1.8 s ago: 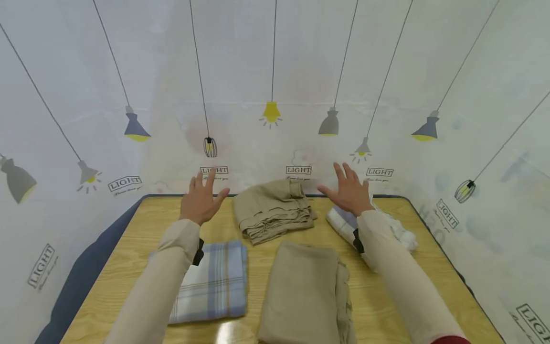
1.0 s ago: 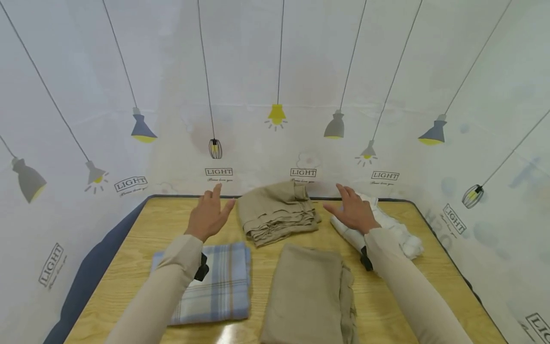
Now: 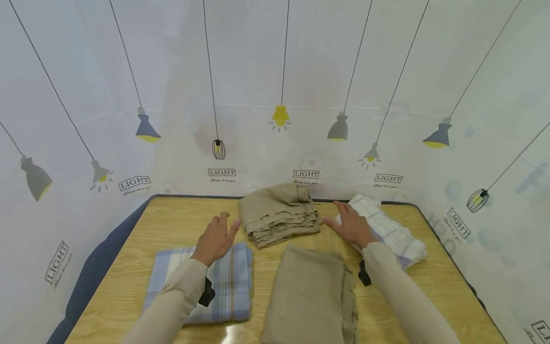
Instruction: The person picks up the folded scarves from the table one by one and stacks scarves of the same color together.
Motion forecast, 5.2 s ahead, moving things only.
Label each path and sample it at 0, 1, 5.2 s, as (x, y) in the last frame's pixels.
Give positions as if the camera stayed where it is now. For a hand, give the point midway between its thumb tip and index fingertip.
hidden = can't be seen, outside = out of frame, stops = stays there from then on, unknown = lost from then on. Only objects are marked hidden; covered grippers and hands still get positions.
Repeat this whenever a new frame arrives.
left hand: (238, 215) (252, 242) unknown
right hand: (328, 208) (324, 220) (311, 254)

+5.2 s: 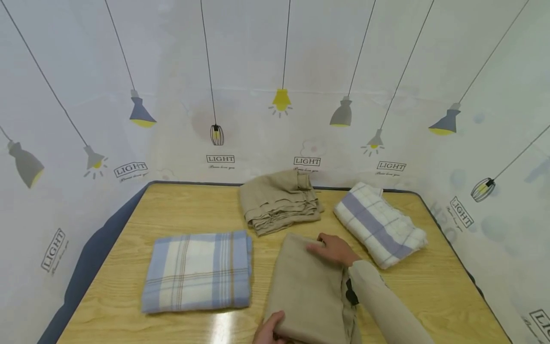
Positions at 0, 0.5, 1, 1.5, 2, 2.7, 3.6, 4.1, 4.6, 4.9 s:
smooth folded beige scarf: (311, 290) (311, 289) (311, 288) (311, 287) (313, 280) (315, 275) (317, 268) (320, 266) (323, 264) (324, 261)
right hand: (311, 243) (311, 244) (314, 244) (324, 243) (332, 242) (339, 241) (346, 242) (353, 243) (358, 242) (359, 240)

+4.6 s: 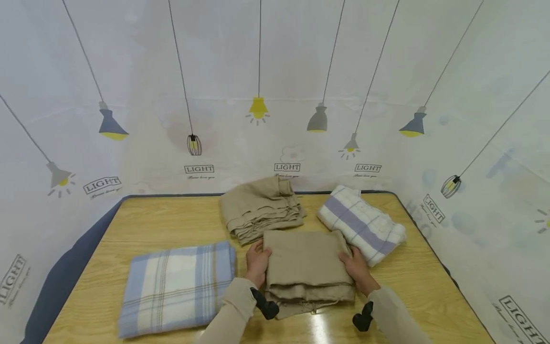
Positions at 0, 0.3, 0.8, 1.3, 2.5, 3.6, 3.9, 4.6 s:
left hand: (268, 240) (269, 238) (269, 237) (270, 239) (232, 223) (225, 218) (229, 216) (235, 216)
right hand: (341, 244) (342, 242) (341, 243) (340, 243) (312, 212) (300, 205) (297, 204) (289, 205)

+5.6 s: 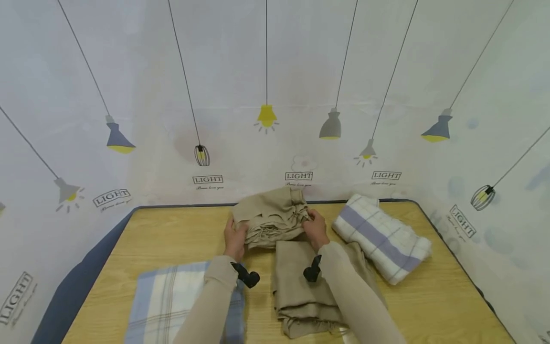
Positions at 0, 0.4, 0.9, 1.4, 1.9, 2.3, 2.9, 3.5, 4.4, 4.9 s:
folded beige scarf with ruffled layers: (271, 218) (272, 218) (276, 230) (276, 232) (276, 231) (281, 233) (302, 245) (321, 276) (319, 280) (329, 281)
left hand: (243, 217) (246, 210) (249, 227) (246, 224) (246, 223) (250, 220) (264, 226) (282, 255) (278, 266) (272, 250)
right hand: (304, 216) (305, 213) (311, 225) (311, 215) (308, 216) (314, 216) (340, 228) (362, 263) (358, 279) (375, 281)

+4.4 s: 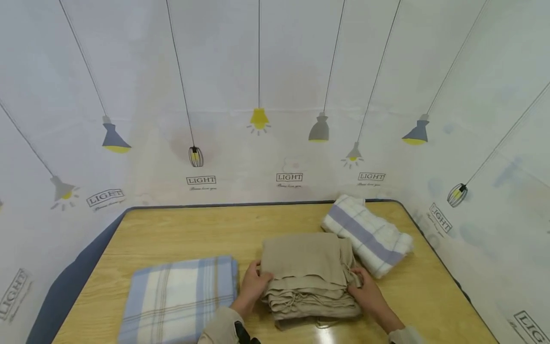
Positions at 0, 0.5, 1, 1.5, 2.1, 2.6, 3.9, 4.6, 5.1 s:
white scarf with purple stripe: (367, 235) (367, 235) (367, 235) (367, 235) (366, 233) (366, 230) (360, 219) (330, 222) (303, 229)
left hand: (270, 262) (264, 247) (286, 226) (303, 218) (314, 214) (321, 218) (318, 203) (291, 207) (269, 217)
right hand: (346, 273) (362, 275) (388, 260) (393, 245) (392, 243) (390, 242) (387, 222) (364, 215) (339, 217)

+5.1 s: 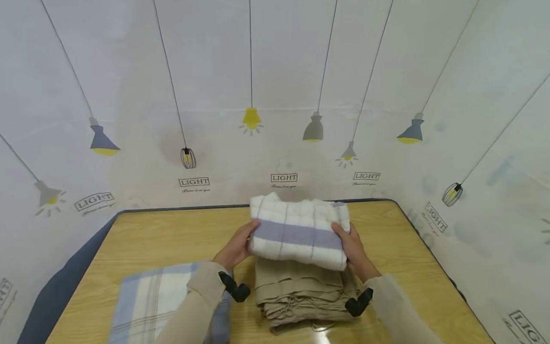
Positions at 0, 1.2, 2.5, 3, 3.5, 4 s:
white scarf with purple stripe: (298, 231) (242, 254) (175, 287) (165, 293) (170, 292) (185, 284)
blue and white plaid scarf: (169, 309) (169, 309) (169, 309) (169, 309) outside (186, 335)
left hand: (263, 219) (205, 248) (133, 285) (121, 294) (129, 292) (146, 281)
right hand: (334, 218) (282, 233) (222, 264) (214, 268) (218, 270) (231, 264)

